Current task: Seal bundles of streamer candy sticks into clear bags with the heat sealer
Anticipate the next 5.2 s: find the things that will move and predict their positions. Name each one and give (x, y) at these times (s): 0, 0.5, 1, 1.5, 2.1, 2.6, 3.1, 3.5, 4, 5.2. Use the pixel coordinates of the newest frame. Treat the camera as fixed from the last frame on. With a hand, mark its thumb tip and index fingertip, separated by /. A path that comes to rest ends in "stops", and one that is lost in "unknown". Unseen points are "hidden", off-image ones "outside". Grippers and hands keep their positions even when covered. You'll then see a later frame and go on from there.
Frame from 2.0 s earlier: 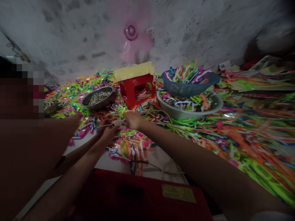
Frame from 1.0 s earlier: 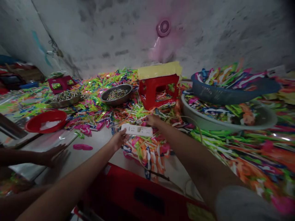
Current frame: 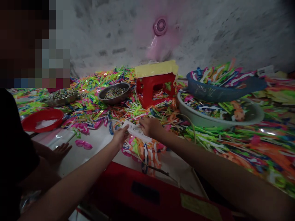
white power strip: (137, 131) (137, 132) (137, 131) (139, 132) (140, 132) (140, 133) (140, 131) (141, 132) (141, 133) (136, 121)
left hand: (130, 125)/(127, 127) (130, 125)/(127, 127) (130, 125)/(129, 127) (133, 124)/(130, 128) (134, 123)/(131, 128) (133, 124)/(131, 128) (133, 123)/(131, 127) (133, 125)/(132, 126) (132, 125)/(132, 127) (126, 117)/(128, 117)
right hand: (140, 125)/(140, 123) (140, 126)/(140, 124) (139, 128)/(138, 126) (141, 129)/(138, 126) (144, 127)/(145, 125) (142, 128)/(142, 127) (145, 124)/(145, 123) (158, 137)/(160, 137) (159, 137)/(159, 136) (173, 141)/(168, 136)

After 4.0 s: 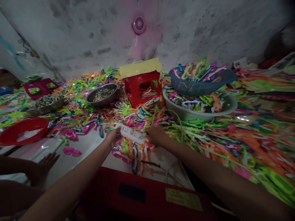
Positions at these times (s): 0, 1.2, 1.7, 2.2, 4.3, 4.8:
white power strip: (131, 134) (125, 122) (127, 122) stops
black-screened smartphone: hidden hidden (198, 175) (198, 175) (217, 175) (240, 195)
white power bank with cable: hidden hidden hidden hidden (53, 207) outside
left hand: (121, 127)/(120, 129) (114, 120)/(116, 119) unknown
right hand: (147, 136)/(147, 135) (156, 139)/(152, 135) unknown

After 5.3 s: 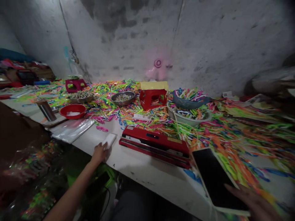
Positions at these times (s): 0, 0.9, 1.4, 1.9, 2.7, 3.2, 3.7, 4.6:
black-screened smartphone: (218, 179) (91, 144) (100, 143) (108, 135) (132, 112) stops
clear bag of colorful sticks: hidden hidden hidden (101, 148) (143, 158) (153, 157) (155, 196) (146, 187)
left hand: (106, 149)/(106, 143) (90, 144)/(90, 143) (97, 143)/(97, 142) (70, 154)/(74, 148) (125, 137)/(124, 136) (132, 130)/(136, 133) (130, 147)/(132, 150) (133, 144)/(135, 146)
right hand: (227, 185)/(221, 185) (129, 194)/(133, 203) unknown

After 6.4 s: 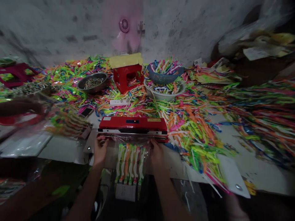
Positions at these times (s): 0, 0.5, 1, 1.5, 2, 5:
clear bag of colorful sticks: (131, 166) (130, 166) (130, 165) (130, 165) (130, 164) (56, 147)
left hand: (109, 137)/(106, 136) (121, 127)/(122, 127) (120, 127)/(119, 126) (117, 132)/(123, 130) (119, 140)/(124, 134) (15, 138)/(9, 135)
right hand: (151, 140)/(152, 140) (150, 140)/(152, 140) (143, 127)/(145, 124) (145, 133)/(141, 130) (145, 143)/(140, 136) (71, 160)/(71, 148)

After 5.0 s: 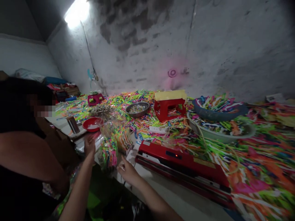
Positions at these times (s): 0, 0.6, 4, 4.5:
clear bag of colorful sticks: (121, 135) (121, 127) outside (166, 211)
left hand: (96, 137)/(94, 134) (122, 107)/(123, 109) (154, 167)/(152, 168) unknown
right hand: (118, 169)/(119, 157) (165, 188)/(160, 185) (200, 183)/(205, 189) (202, 185)/(208, 193)

